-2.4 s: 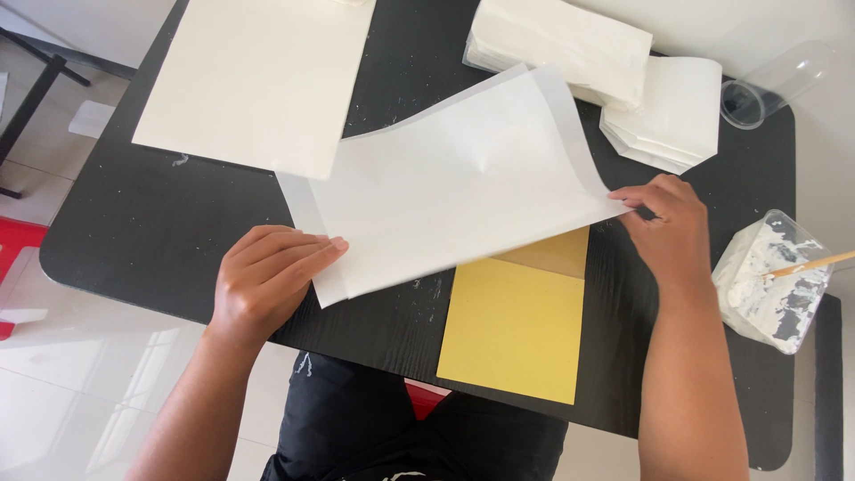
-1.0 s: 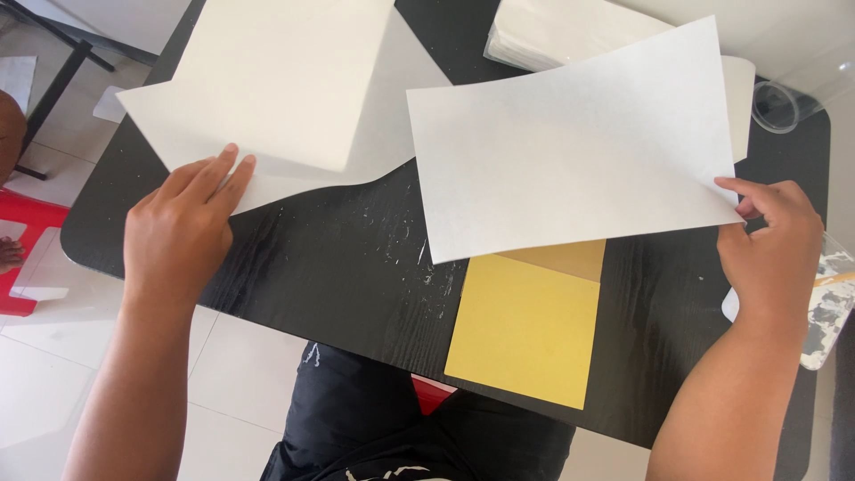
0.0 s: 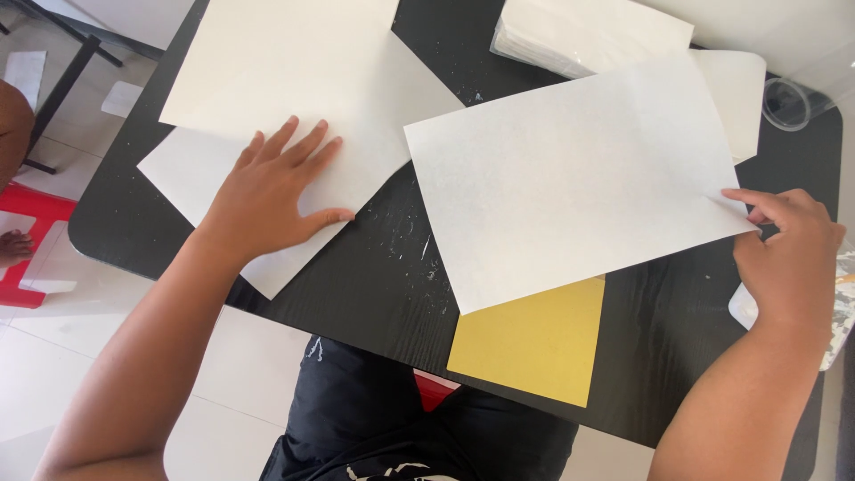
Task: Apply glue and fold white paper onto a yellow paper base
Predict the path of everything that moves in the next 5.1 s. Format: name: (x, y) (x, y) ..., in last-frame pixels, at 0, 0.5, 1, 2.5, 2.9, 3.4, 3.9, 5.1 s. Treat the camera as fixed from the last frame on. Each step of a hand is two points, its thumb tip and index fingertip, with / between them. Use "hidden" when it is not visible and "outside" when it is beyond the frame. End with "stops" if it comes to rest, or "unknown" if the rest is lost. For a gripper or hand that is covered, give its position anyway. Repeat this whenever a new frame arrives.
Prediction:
white paper sheet: (577, 184) (573, 187) (548, 216) (514, 213) (474, 191) (474, 191) (474, 191) (515, 234)
white paper sheet: (301, 167) (213, 157) stops
left hand: (350, 214)/(338, 141) (324, 142)/(292, 91) (350, 78)/(324, 35) (368, 25)/outside (359, 32)/outside (364, 58)/(344, 5) (365, 33)/outside (443, 281)/(427, 206)
right hand: (763, 246)/(723, 195) (758, 247)/(716, 197) (729, 254)/(687, 207) (633, 228)/(659, 210) (465, 104)/(476, 66) outside outside (506, 166)/(510, 119)

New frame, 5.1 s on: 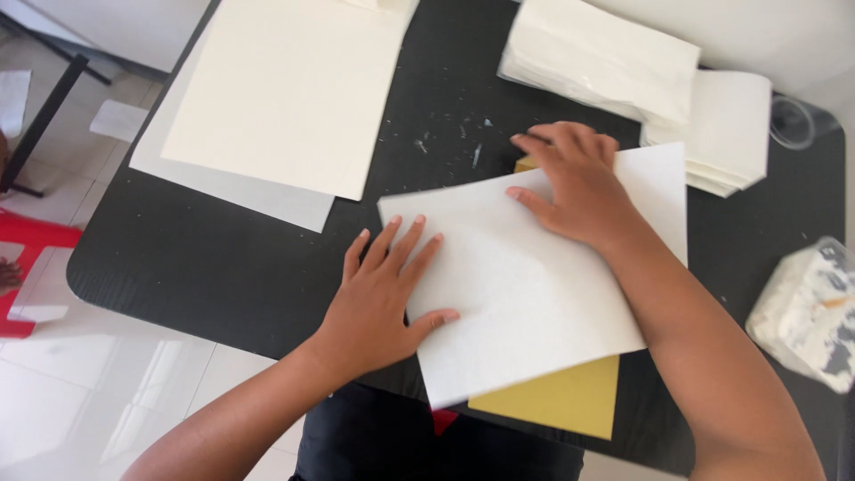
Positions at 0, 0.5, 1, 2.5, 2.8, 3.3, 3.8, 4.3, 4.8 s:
white paper sheet: (534, 267) (622, 283) (591, 223) (618, 200) (696, 160) (720, 157) (635, 166) (587, 198) (557, 205)
yellow cardboard template: (554, 390) (554, 390) (554, 390) (554, 390) (554, 390) (548, 303) (531, 340) (511, 271) (516, 277)
left hand: (460, 316)/(440, 237) (515, 267)/(475, 194) (504, 170)/(500, 94) (481, 150)/(470, 103) (484, 130)/(492, 113) (546, 192)/(552, 199) (522, 200)/(526, 214) (515, 157)/(515, 163) (519, 159)/(520, 165)
right hand: (517, 191)/(519, 143) (617, 217)/(657, 170) (681, 241)/(736, 203) (714, 214)/(725, 189) (814, 206)/outside (828, 204)/outside (712, 205)/(733, 176) (662, 223)/(727, 177) (605, 240)/(614, 188)

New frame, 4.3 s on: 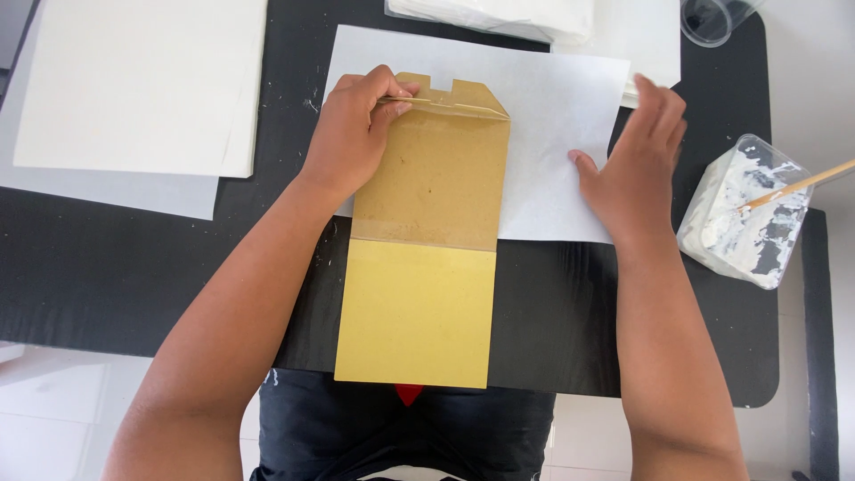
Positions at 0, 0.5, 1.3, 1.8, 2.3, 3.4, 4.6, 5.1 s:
white paper sheet: (488, 136) (459, 149) (459, 149) (459, 149) (459, 149) (459, 149) (417, 147) (417, 144)
yellow cardboard template: (425, 227) (428, 232) (443, 228) (442, 233) (443, 234) (438, 246) stops
left hand: (397, 102)/(399, 109) (400, 104)/(401, 110) (416, 107)/(414, 112) (421, 112)/(416, 117) (454, 177)/(460, 123) (460, 196)/(456, 125) (457, 195)/(452, 128) (427, 147)/(439, 107)
right hand: (573, 151)/(625, 88) (517, 178)/(520, 121) (536, 163)/(527, 119) (535, 163)/(526, 120) (534, 164)/(528, 120) (533, 167)/(543, 120) (484, 121)/(492, 50) (441, 138)/(455, 81)

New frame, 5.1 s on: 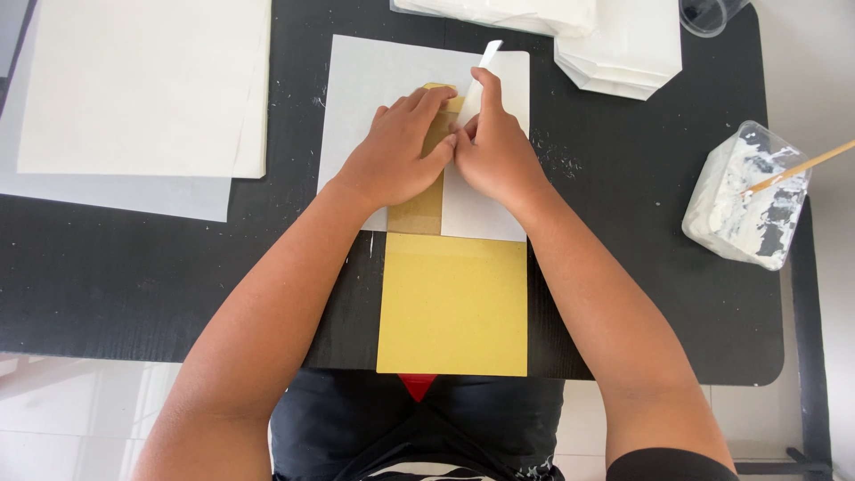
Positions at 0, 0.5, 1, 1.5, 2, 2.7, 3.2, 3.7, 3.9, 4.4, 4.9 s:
left hand: (446, 140)/(455, 99) (459, 170)/(455, 124) (453, 168)/(456, 125) (448, 166)/(478, 129) (538, 189)/(539, 141) (536, 154)/(538, 101) (465, 217)/(474, 206) (458, 214)/(467, 190) (458, 214)/(465, 193) (457, 211)/(469, 184) (375, 102)/(363, 51)
right hand: (459, 131)/(470, 73) (496, 140)/(492, 100) (504, 271)/(514, 228) (505, 272)/(510, 229) (505, 270)/(513, 232) (508, 271)/(515, 229) (513, 265)/(515, 231) (494, 168)/(504, 140) (480, 102)/(495, 58) (472, 98)/(497, 53) (473, 101)/(499, 55)

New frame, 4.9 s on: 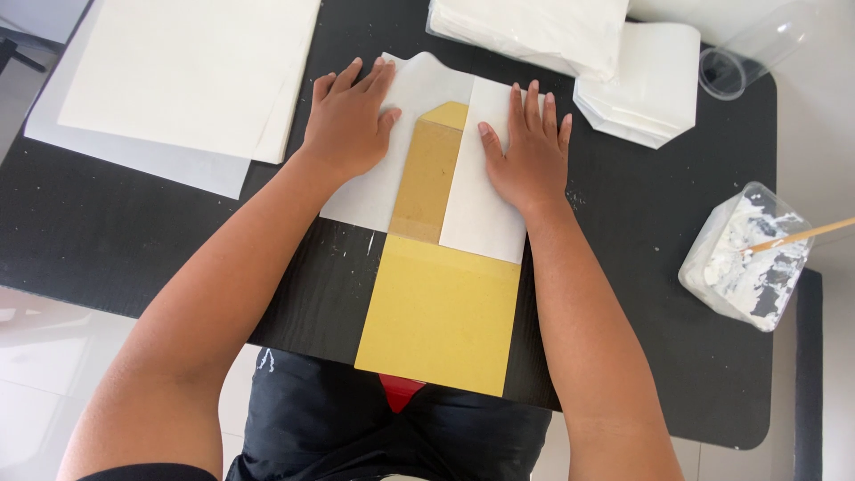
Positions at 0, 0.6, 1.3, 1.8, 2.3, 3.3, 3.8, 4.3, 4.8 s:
white paper sheet: (452, 156) (450, 161) (472, 160) stops
left hand: (394, 111)/(390, 64) (369, 144)/(332, 147) (450, 177)/(430, 192) (447, 183)/(448, 170) (467, 190)/(465, 140) (480, 202)/(480, 146) (478, 204)/(488, 159) (476, 203)/(481, 152) (481, 206)/(479, 147)
right hand: (485, 124)/(517, 87) (484, 124)/(517, 87) (486, 124)/(519, 83) (488, 122)/(519, 84) (494, 123)/(518, 84) (487, 117)/(510, 71) (404, 132)/(412, 111) (395, 81)/(426, 63) (515, 77)/(519, 107)

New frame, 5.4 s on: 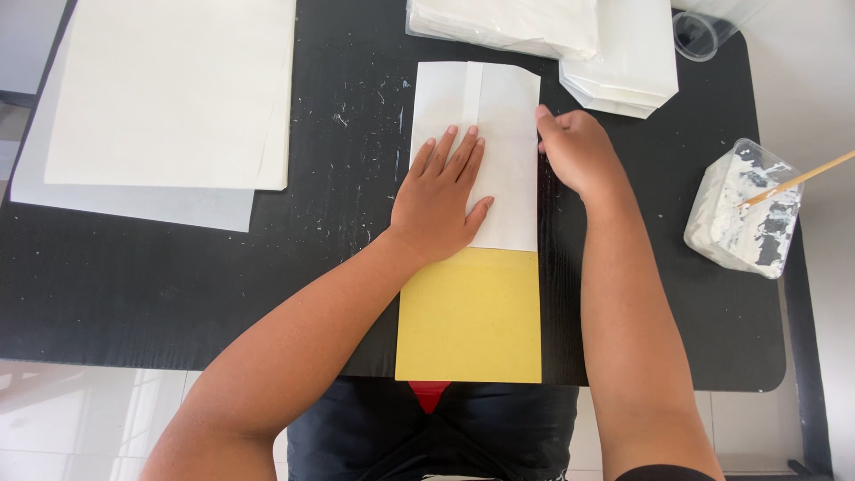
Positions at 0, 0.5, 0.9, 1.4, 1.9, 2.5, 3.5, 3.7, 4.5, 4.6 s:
white paper sheet: (473, 156) (473, 154) (490, 147) (591, 193) stops
yellow cardboard template: (470, 254) (472, 252) (486, 259) (599, 298) (611, 302) (624, 306) stops
left hand: (491, 200)/(482, 146) (491, 198)/(484, 140) (508, 200)/(503, 137) (567, 228)/(597, 196) (571, 235)/(591, 206) (570, 234)/(590, 203) (588, 165)/(591, 116) (583, 185)/(580, 125) (582, 380)/(594, 316) (587, 363)/(593, 296)
right hand: (539, 115)/(545, 138) (542, 133)/(545, 153) (553, 147)/(543, 152) (649, 194)/(639, 192) (618, 226)/(658, 181) (619, 176)/(641, 161) (584, 238)/(612, 192) (584, 238)/(613, 191) (601, 231)/(607, 195) (602, 231)/(607, 195)

